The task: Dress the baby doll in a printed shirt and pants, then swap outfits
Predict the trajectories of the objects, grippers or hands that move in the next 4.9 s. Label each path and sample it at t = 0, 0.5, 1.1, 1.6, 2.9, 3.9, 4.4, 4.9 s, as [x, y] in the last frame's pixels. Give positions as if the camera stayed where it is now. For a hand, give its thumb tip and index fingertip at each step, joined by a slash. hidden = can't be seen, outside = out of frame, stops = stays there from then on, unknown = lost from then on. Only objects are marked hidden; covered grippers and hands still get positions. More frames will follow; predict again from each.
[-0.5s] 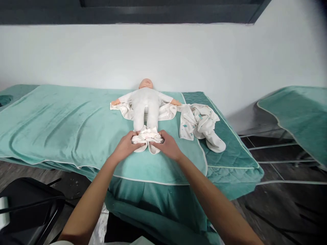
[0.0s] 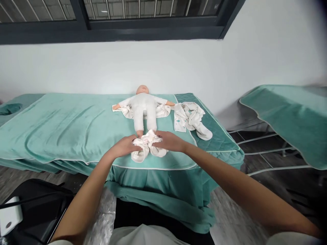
baby pants with pastel print: [148, 145] [147, 129] [162, 110] [181, 136] [161, 110] [125, 136] [129, 136] [129, 136]
left hand: [140, 148]/[137, 146] [135, 139]/[125, 129] [133, 48]/[131, 39] [149, 82]/[121, 88] [170, 64]/[173, 63] [125, 116]/[121, 115] [136, 107]/[134, 107] [139, 102]/[141, 107]
right hand: [153, 144]/[156, 141] [159, 123]/[177, 118] outside/[196, 19] [223, 10]/[222, 41] [157, 81]/[165, 78] [143, 127]/[144, 128] [147, 96]/[154, 91] [142, 92]/[150, 91]

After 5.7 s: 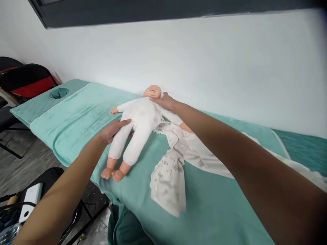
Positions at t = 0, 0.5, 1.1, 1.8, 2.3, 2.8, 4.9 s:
baby doll: [141, 114] [133, 110] [130, 110] stops
baby pants with pastel print: [169, 182] [169, 182] [174, 183] outside [129, 217] [42, 197] hidden
baby shirt with pastel print: [197, 153] [197, 153] [216, 155] outside [140, 204] [42, 199] hidden
left hand: [132, 121]/[134, 123] [125, 114]/[125, 120] [188, 178]/[184, 170] outside/[285, 218] [134, 236]/[121, 204] [24, 201]/[12, 198] outside
right hand: [150, 99]/[163, 94] [155, 99]/[159, 104] [209, 140]/[202, 135] outside/[258, 231] [122, 237]/[116, 199] outside/[133, 220] outside

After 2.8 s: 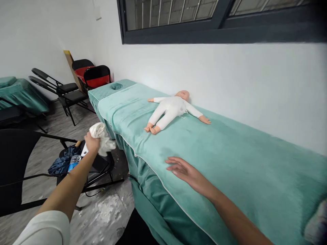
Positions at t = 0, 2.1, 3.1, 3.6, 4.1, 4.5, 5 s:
white baby shirt with teal print: outside outside [287, 164] [288, 168] [288, 168] [290, 176] [298, 191]
left hand: [101, 135]/[95, 132] outside [289, 146]/[283, 142] [286, 146]/[284, 145] [291, 149]/[280, 140] [300, 161]/[291, 154] [280, 162]/[264, 160]
right hand: [174, 170]/[168, 160] outside [292, 158]/[321, 152] [320, 170]/[312, 163] outside [320, 174]/outside outside

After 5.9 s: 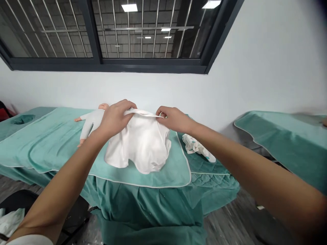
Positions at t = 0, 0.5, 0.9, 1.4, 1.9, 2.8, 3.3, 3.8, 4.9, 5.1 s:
white baby shirt with teal print: [141, 142] [146, 129] [150, 142] [147, 146] [147, 142] [146, 138] stops
left hand: [130, 113]/[136, 111] [120, 117]/[123, 115] [126, 124]/[124, 123] [143, 139]/[143, 136] [141, 131]/[136, 124] [142, 127]/[137, 124] [142, 132]/[136, 128] [141, 138]/[136, 133] [124, 137]/[121, 136] [126, 138]/[123, 137]
right hand: [159, 119]/[157, 119] [175, 120]/[168, 118] [174, 125]/[171, 124] [147, 139]/[150, 135] [151, 135]/[156, 129] [149, 128]/[155, 125] [146, 133]/[150, 129] [147, 138]/[151, 133] [139, 131]/[137, 128] [130, 126]/[130, 125]

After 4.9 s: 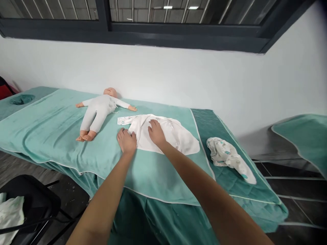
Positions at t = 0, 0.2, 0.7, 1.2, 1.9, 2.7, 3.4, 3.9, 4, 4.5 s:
white baby shirt with teal print: [158, 135] [160, 135] [163, 135] [163, 135] [163, 136] [163, 134] [169, 135] stops
left hand: [132, 132]/[128, 130] [133, 133]/[129, 131] [134, 128]/[133, 123] [134, 126]/[130, 122] [120, 119]/[118, 116] [138, 132]/[135, 134] [150, 141]/[151, 140] [152, 142]/[153, 141] [151, 141]/[152, 141] [149, 140]/[151, 139]
right hand: [150, 127]/[148, 122] [139, 118]/[139, 117] [137, 117]/[137, 121] [136, 120]/[133, 122] [139, 122]/[132, 121] [140, 118]/[138, 118] [149, 124]/[146, 118] [146, 119]/[147, 119] [149, 119]/[148, 118] [150, 119]/[151, 119]

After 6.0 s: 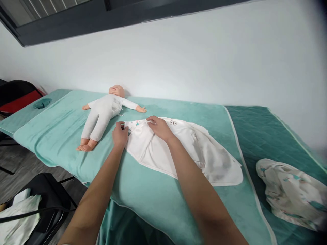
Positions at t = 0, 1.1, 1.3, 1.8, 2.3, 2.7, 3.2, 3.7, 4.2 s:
left hand: [126, 126]/[123, 123] [144, 155]/[140, 161] [144, 155]/[142, 158] [173, 151]/[174, 147] [208, 143]/[202, 140] [207, 143]/[199, 128] [198, 140]/[201, 134] [216, 172]/[215, 170] [215, 175]/[220, 174]
right hand: [150, 123]/[146, 121] [156, 167]/[152, 153] [219, 146]/[211, 142] [228, 143]/[232, 148] [251, 133]/[253, 132] [226, 132]/[225, 123] [203, 138]/[198, 131] [205, 136]/[206, 133] [216, 133]/[213, 127]

